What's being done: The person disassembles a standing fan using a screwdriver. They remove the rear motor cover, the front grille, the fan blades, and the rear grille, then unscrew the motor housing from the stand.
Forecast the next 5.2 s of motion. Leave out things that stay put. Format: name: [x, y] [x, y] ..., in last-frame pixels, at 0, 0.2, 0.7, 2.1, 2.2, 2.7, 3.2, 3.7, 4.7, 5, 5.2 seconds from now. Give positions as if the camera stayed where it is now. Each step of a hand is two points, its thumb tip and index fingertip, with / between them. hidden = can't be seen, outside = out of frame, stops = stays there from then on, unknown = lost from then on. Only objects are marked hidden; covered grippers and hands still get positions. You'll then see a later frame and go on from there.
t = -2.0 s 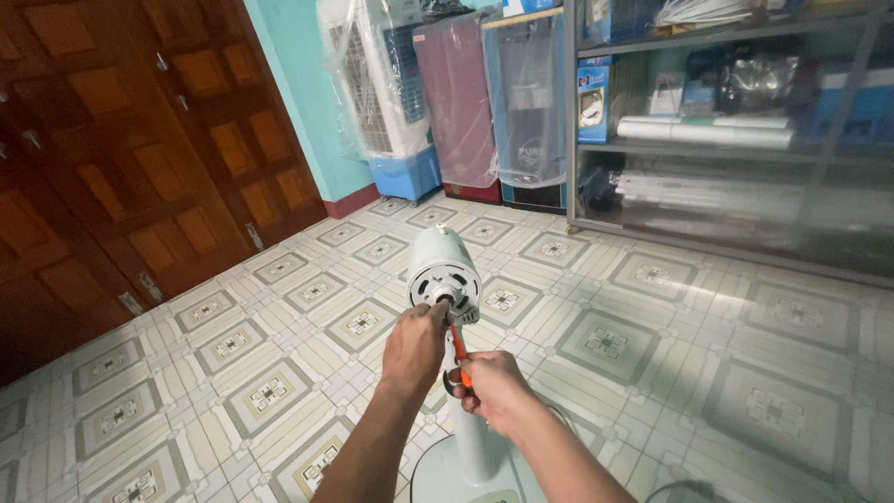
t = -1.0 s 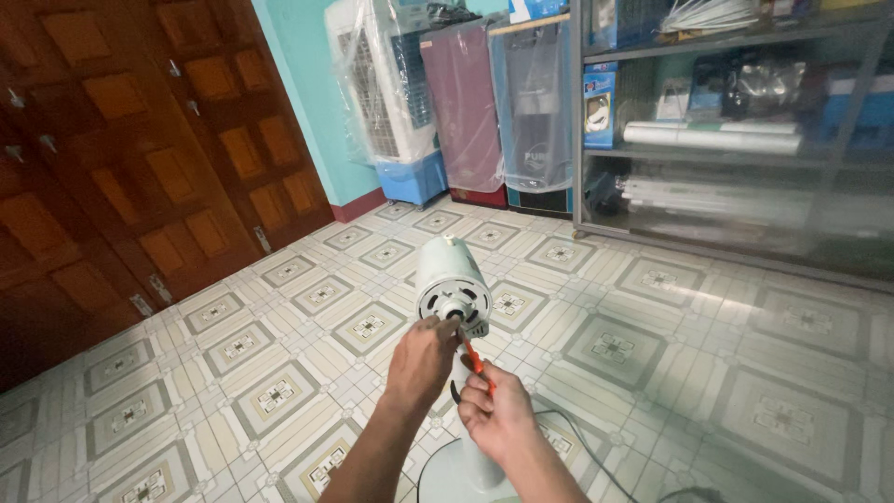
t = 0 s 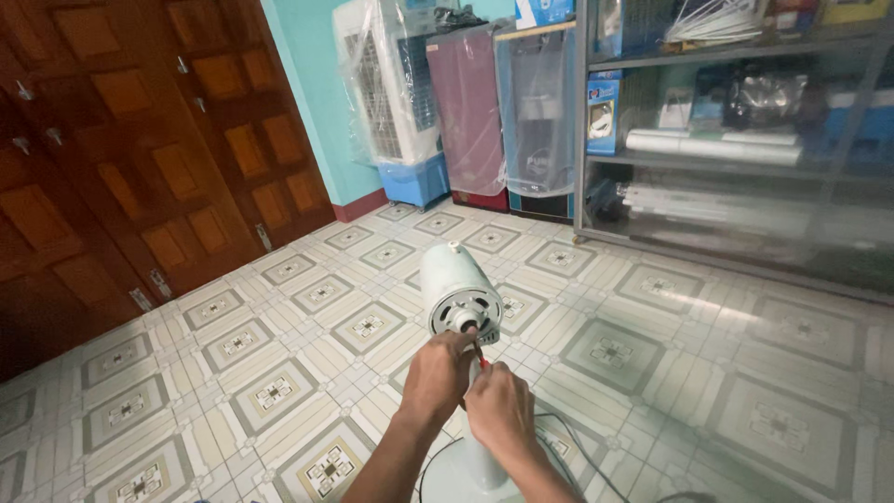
orange screwdriver: [482, 362] [484, 368] [488, 368] [492, 376] [496, 376] [496, 381] [489, 383] [493, 381] [496, 381] [500, 382] [489, 395]
left hand: [473, 351]/[473, 339] [455, 351]/[451, 341] [479, 352]/[488, 361] [473, 352]/[484, 363] [472, 351]/[485, 364] [480, 357]/[494, 359] [477, 350]/[497, 356] [470, 346]/[488, 353] [468, 339]/[483, 350] [469, 343]/[480, 353] [461, 363]/[470, 365]
right hand: [482, 373]/[486, 381] [482, 379]/[491, 371] [484, 378]/[497, 360] [478, 395]/[487, 397] [485, 381]/[484, 390] [505, 380]/[488, 389] [491, 391]/[485, 398] [493, 389]/[485, 396] [502, 388]/[490, 395] [504, 395]/[495, 400] [502, 414]/[497, 423]

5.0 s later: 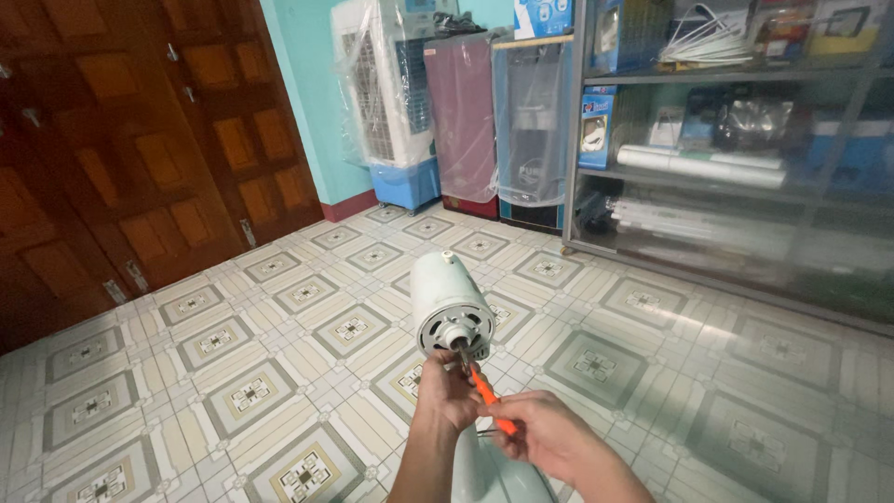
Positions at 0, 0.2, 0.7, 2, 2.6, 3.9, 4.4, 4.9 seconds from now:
orange screwdriver: [487, 395] [475, 410] [460, 426] outside outside outside outside outside
left hand: [454, 352]/[465, 362] [446, 372]/[454, 375] [400, 424]/[433, 423] outside outside outside outside outside
right hand: [491, 410]/[481, 414] [488, 430]/[483, 440] [447, 450]/[442, 455] outside outside outside outside outside

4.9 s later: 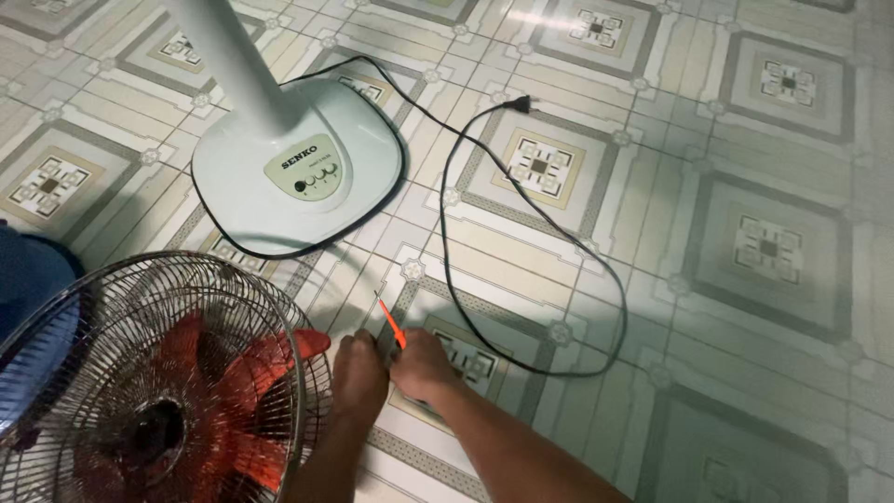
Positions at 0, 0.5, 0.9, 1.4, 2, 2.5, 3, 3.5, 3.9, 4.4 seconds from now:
orange screwdriver: [393, 323] [395, 329] [398, 333] [433, 306] [466, 287] [377, 161] outside outside outside outside
left hand: [377, 360]/[371, 346] [382, 356]/[361, 336] [378, 350]/[365, 332] [419, 338]/[364, 292] [409, 337]/[332, 258] [289, 234]/[121, 145] outside outside outside outside
right hand: [398, 364]/[402, 356] [395, 362]/[403, 357] [397, 363]/[406, 356] [432, 336]/[437, 334] [466, 306]/[470, 311] [369, 209]/[367, 204] outside outside outside outside

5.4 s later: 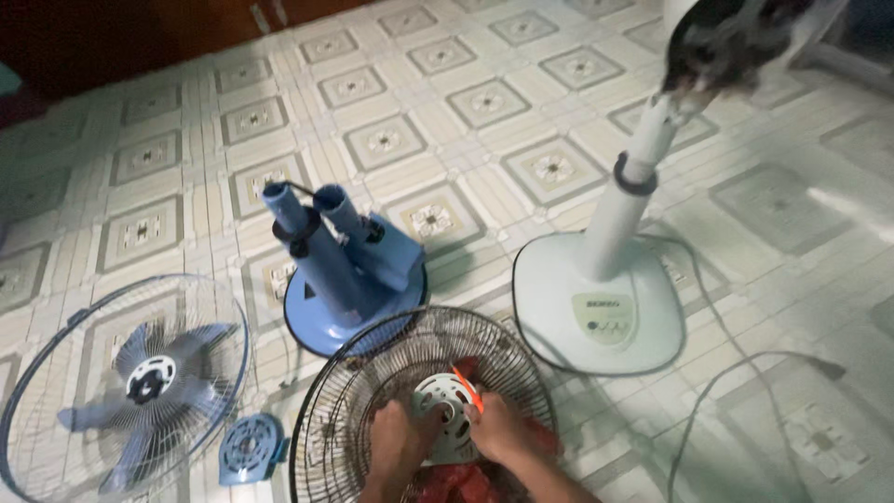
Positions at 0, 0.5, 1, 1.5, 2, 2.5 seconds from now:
orange screwdriver: [468, 388] [446, 413] [493, 368] [525, 371] [721, 158] [753, 60]
round white slotted motor cover: [444, 415] [419, 430] [426, 430] [407, 406] [407, 406] hidden
left hand: [442, 409]/[414, 404] [412, 426]/[397, 430] [422, 415]/[383, 397] [469, 358]/[416, 326] [638, 185]/[566, 151] [724, 67]/[703, 109]
right hand: [466, 408]/[474, 408] [440, 428]/[453, 426] [511, 394]/[520, 342] [524, 385]/[535, 363] [700, 147]/[699, 144] [725, 60]/[692, 62]

